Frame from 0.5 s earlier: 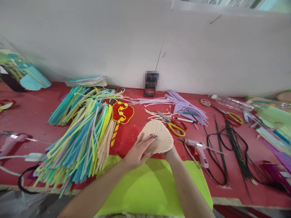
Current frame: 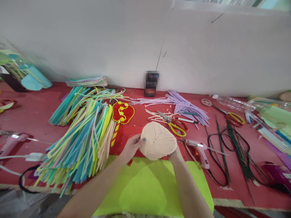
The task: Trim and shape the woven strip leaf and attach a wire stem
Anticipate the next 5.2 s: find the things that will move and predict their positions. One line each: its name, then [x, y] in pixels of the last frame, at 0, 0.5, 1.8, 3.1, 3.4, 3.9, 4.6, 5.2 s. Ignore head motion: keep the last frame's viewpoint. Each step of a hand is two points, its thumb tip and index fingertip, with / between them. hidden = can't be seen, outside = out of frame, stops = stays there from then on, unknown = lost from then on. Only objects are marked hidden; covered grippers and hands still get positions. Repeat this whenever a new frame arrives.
woven lilac and cream pipe-cleaner leaf: [158, 140] [147, 128] [151, 132] [148, 127] [150, 127] [150, 129] [148, 129] [156, 136]
thin dark green wire stem: hidden hidden [169, 138] [171, 139] [174, 139] [175, 137] hidden hidden
left hand: [145, 138]/[147, 136] [137, 133]/[137, 130] [140, 134]/[141, 131] [143, 140]/[142, 134] [146, 144]/[146, 136] [149, 145]/[148, 137] [141, 140]/[143, 132] [139, 142]/[144, 131]

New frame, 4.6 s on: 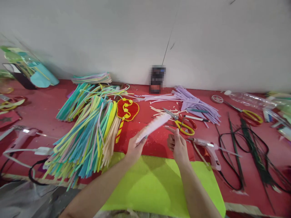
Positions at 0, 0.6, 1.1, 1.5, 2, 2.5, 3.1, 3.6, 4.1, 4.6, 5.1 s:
woven lilac and cream pipe-cleaner leaf: [153, 127] [162, 134] [162, 133] [161, 135] [159, 133] [159, 136] [156, 132] [156, 133] [149, 121] [152, 103] [156, 106]
left hand: [146, 137]/[148, 130] [144, 139]/[150, 128] [146, 139]/[145, 126] [146, 133]/[146, 127] [150, 137]/[152, 132] [148, 135]/[151, 134] [149, 134]/[151, 130] [152, 137]/[152, 134] [146, 123]/[147, 120] [153, 106]/[152, 102] [157, 109]/[157, 104]
right hand: [175, 130]/[169, 136] [179, 129]/[179, 136] [178, 129]/[178, 135] [177, 129]/[177, 135] [179, 127]/[177, 136] [171, 129]/[171, 132] [171, 130]/[171, 132] [171, 130]/[170, 132] [180, 129]/[169, 126] [170, 133]/[163, 141] [167, 135]/[161, 146]

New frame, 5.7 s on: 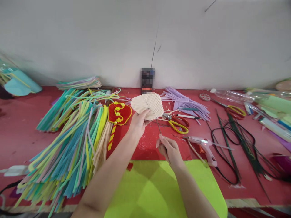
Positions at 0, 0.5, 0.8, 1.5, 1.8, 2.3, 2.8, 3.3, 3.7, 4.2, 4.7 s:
woven lilac and cream pipe-cleaner leaf: [148, 106] [147, 106] [147, 107] [148, 106] [147, 106] [148, 104] [148, 102] [148, 99] [150, 100] [144, 103] [140, 104]
left hand: [150, 110]/[149, 106] [149, 109]/[148, 105] [149, 110]/[148, 106] [150, 110]/[149, 107] [150, 110]/[149, 106] [152, 110]/[149, 106] [155, 110]/[152, 105] [156, 112]/[154, 106] [158, 114]/[155, 106] [154, 117]/[151, 108] [151, 118]/[146, 109]
right hand: [160, 136]/[156, 147] [162, 136]/[158, 148] [163, 136]/[159, 148] [162, 136]/[159, 148] [162, 136]/[159, 148] [161, 135]/[157, 146] [159, 137]/[159, 145] [163, 135]/[159, 139] [165, 134]/[165, 137] [162, 135]/[160, 139] [160, 135]/[158, 138]

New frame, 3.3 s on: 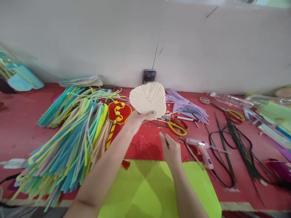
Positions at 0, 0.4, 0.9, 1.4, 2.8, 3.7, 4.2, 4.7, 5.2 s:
woven lilac and cream pipe-cleaner leaf: [148, 100] [149, 101] [144, 103] [140, 104] [141, 105] [137, 106] [137, 106] [138, 106] [140, 108]
thin dark green wire stem: [162, 131] [163, 131] [160, 132] [158, 133] [157, 132] [154, 133] stops
left hand: [155, 113]/[154, 107] [157, 115]/[155, 107] [153, 117]/[150, 109] [150, 118]/[146, 109] [150, 117]/[148, 110] [147, 121]/[145, 111] [148, 122]/[144, 109] stops

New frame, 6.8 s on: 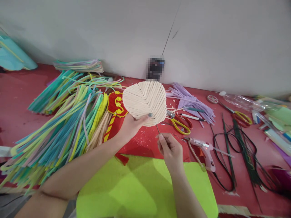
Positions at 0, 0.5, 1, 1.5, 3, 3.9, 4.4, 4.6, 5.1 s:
woven lilac and cream pipe-cleaner leaf: [145, 103] [147, 104] [147, 104] [148, 103] [147, 105] [151, 110] [152, 110] [150, 110] [149, 111]
left hand: [153, 115]/[150, 106] [156, 117]/[150, 103] [155, 118]/[150, 104] [156, 118]/[150, 103] [154, 116]/[147, 103] [158, 121]/[153, 106] [154, 117]/[150, 107] [153, 116]/[151, 110] [151, 116]/[150, 113]

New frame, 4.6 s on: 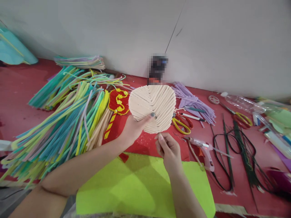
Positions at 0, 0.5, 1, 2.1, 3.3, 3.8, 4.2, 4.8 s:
woven lilac and cream pipe-cleaner leaf: [152, 108] [151, 109] [152, 109] [153, 109] [154, 107] [154, 108] [153, 107] [159, 104]
left hand: [155, 114]/[153, 108] [153, 114]/[152, 111] [154, 115]/[152, 110] [156, 116]/[153, 107] [155, 114]/[151, 103] [155, 114]/[151, 103] [157, 117]/[153, 104] [157, 120]/[157, 108]

